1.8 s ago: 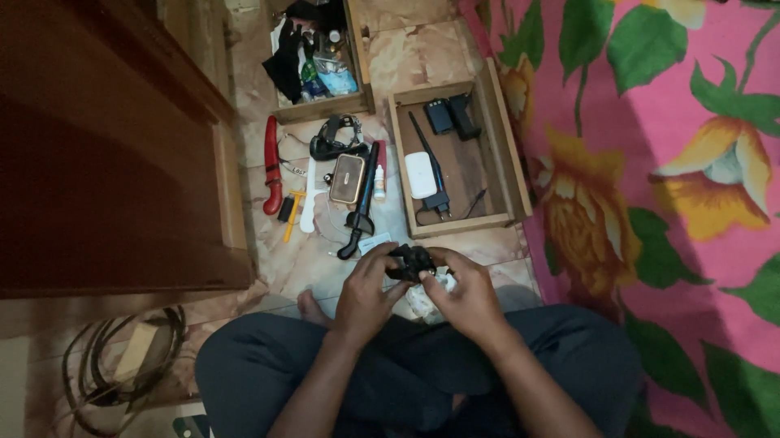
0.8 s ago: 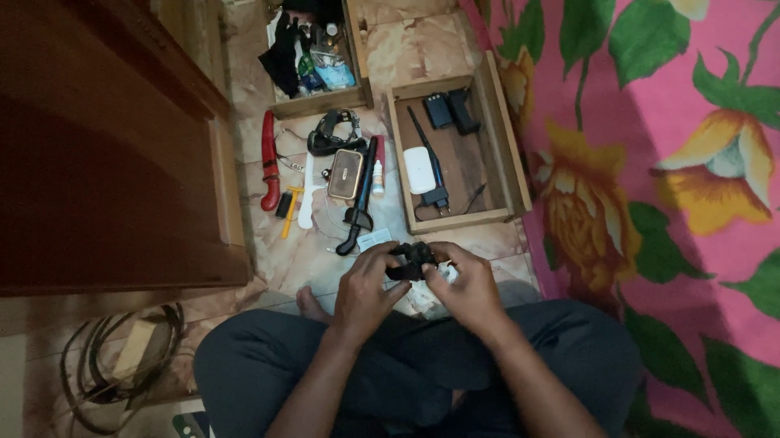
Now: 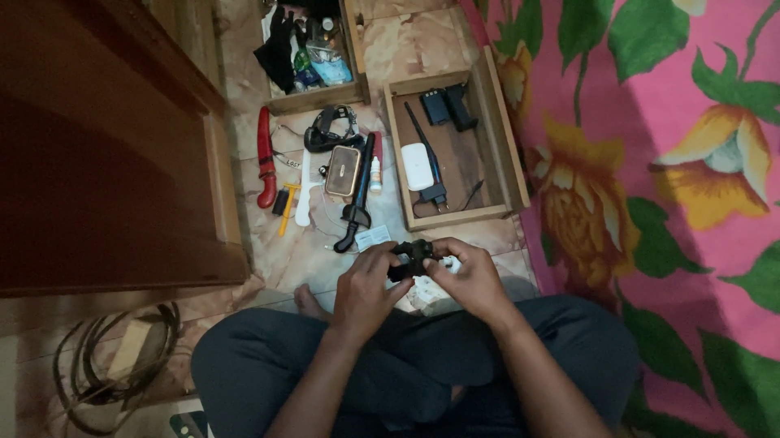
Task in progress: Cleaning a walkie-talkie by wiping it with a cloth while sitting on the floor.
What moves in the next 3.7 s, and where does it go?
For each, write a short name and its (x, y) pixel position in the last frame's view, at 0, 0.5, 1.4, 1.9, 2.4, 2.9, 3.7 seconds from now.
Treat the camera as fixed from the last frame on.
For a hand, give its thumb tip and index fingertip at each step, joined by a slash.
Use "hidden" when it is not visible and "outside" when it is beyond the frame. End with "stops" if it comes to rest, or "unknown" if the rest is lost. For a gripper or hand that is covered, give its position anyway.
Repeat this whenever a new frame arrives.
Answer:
black walkie-talkie body: (409, 259) (410, 259) (410, 258) (412, 253) (434, 270) (458, 284) (461, 302)
crumpled white wiping cloth: (450, 264) (449, 264) (448, 265) (465, 266) (472, 291) (481, 305) (485, 316)
left hand: (411, 278)/(397, 265) (409, 278)/(397, 265) (410, 276)/(399, 257) (413, 286)/(383, 230) (340, 292)/(364, 224) (347, 277)/(369, 224) (361, 268)/(383, 229)
right hand: (425, 263)/(421, 251) (427, 261)/(422, 253) (421, 262)/(424, 246) (453, 249)/(443, 243) (473, 246)/(450, 241) (494, 257)/(454, 252) (493, 274)/(449, 273)

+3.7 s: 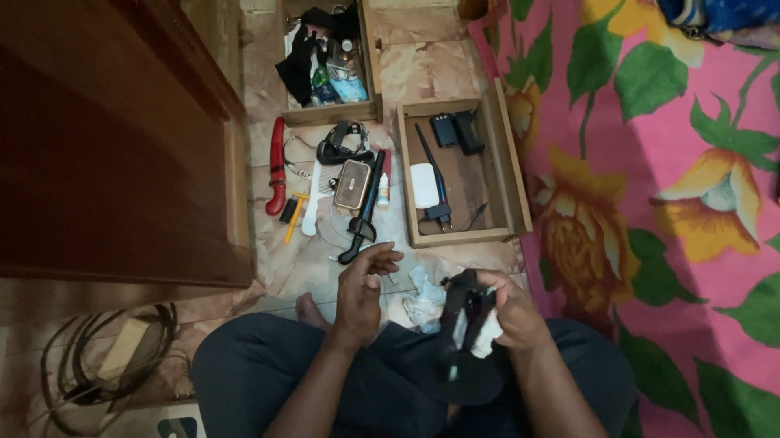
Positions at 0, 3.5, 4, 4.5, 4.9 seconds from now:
black walkie-talkie body: (464, 319) (401, 268) (389, 260) (395, 260) (404, 272)
crumpled white wiping cloth: (487, 333) hidden hidden (501, 326) (429, 266)
left hand: (372, 279)/(392, 243) (413, 272)/(408, 250) (401, 258)/(397, 237) (380, 244)/(395, 235) (397, 259)/(408, 245)

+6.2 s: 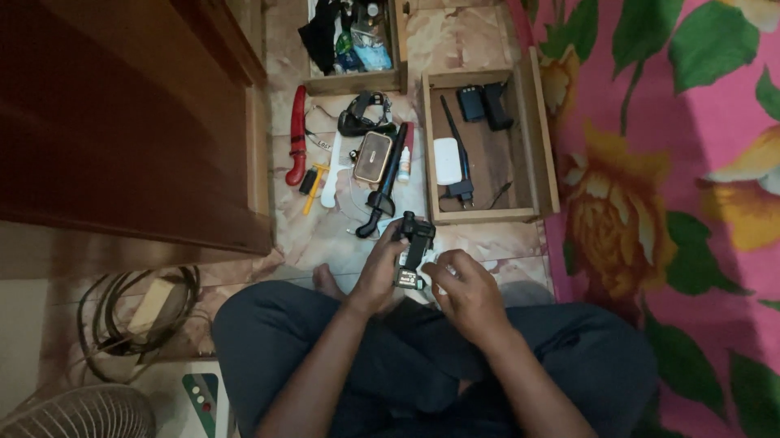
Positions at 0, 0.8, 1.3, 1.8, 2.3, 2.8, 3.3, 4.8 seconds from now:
crumpled white wiping cloth: (433, 277) (495, 244) (497, 243) (497, 243) (442, 269) (436, 276) (429, 283) (410, 289)
left hand: (410, 242)/(416, 218) (399, 234)/(391, 209) (393, 236)/(392, 206) (392, 238)/(396, 206) (401, 234)/(420, 218) (402, 234)/(423, 223) (401, 238)/(421, 229) (398, 235)/(414, 226)
right hand: (435, 276)/(422, 270) (499, 239)/(497, 229) (499, 237)/(501, 225) (498, 240)/(499, 228) (447, 267)/(436, 258) (441, 268)/(434, 267) (430, 281)/(436, 282) (411, 307)/(411, 304)

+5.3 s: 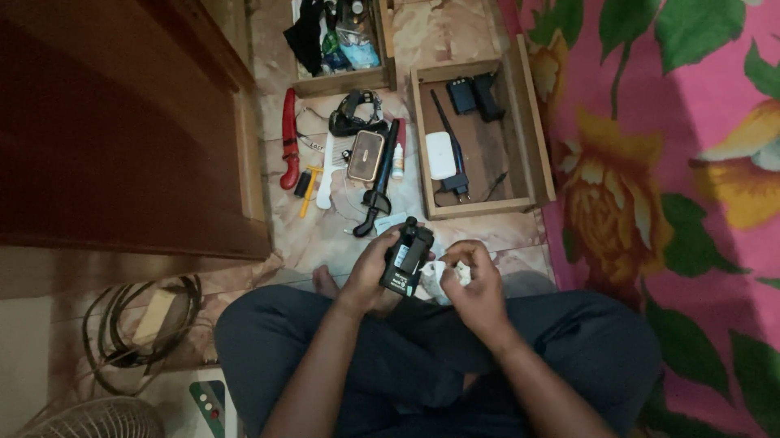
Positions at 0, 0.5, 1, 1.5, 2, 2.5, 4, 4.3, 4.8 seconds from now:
crumpled white wiping cloth: (444, 276) (434, 274) (437, 279) (420, 290) (415, 283) (428, 274) (433, 272) (422, 283) (415, 284)
right hand: (449, 267)/(450, 254) (427, 278)/(425, 254) (436, 268)/(431, 262) (420, 289)/(422, 290) (420, 290)/(414, 287) (423, 285)/(419, 280) (428, 272)/(429, 262) (416, 286)/(420, 282) (411, 293)/(415, 288)

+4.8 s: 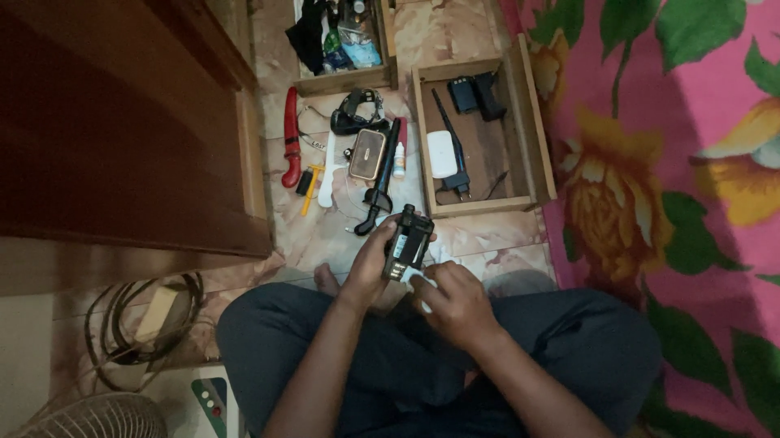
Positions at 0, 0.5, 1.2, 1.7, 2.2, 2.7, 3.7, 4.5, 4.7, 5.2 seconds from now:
black walkie-talkie body: (408, 246) (420, 258) (401, 237) (436, 246) stops
crumpled white wiping cloth: (417, 281) (442, 279) (417, 294) (461, 259) stops
left hand: (400, 223)/(417, 211) (410, 231)/(426, 222) (379, 222)/(397, 210) (432, 251)/(424, 214) (442, 259)/(427, 219) (442, 260)/(426, 220) (439, 258)/(424, 218) (444, 262)/(427, 217) (441, 261)/(425, 219) (437, 261)/(428, 223)
right hand: (412, 290)/(416, 285) (442, 260)/(439, 258) (412, 293)/(411, 292) (455, 252)/(452, 245) (447, 250)/(446, 248) (444, 257)/(443, 255) (445, 253)/(444, 254) (444, 255)/(444, 252) (442, 258)/(443, 255) (444, 255)/(446, 261)

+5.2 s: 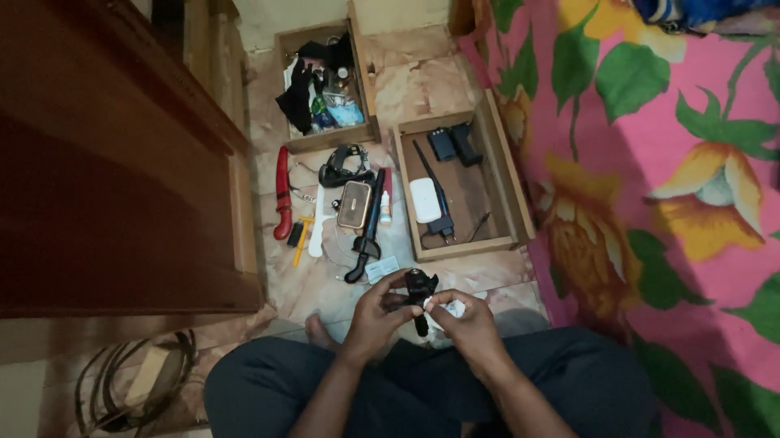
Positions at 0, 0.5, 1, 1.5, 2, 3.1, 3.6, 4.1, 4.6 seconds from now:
black walkie-talkie body: (419, 294) (402, 291) (394, 297) (398, 297) (406, 305) stops
crumpled white wiping cloth: (446, 309) (460, 298) (456, 296) (455, 299) (410, 296) (404, 304) (399, 308) (428, 316) (426, 309)
left hand: (420, 308)/(410, 270) (383, 279)/(401, 266) (378, 276)/(409, 270) (383, 277)/(408, 264) (411, 318)/(401, 273) (395, 291)/(406, 272) (393, 292)/(405, 271) (385, 281)/(402, 264) (404, 298)/(407, 270)
right hand: (426, 301)/(429, 307) (447, 289)/(452, 291) (449, 289)/(449, 277) (448, 288)/(441, 283) (415, 307)/(412, 297) (412, 313)/(409, 310) (410, 321)/(402, 314) (427, 321)/(422, 309) (422, 319)/(422, 297)

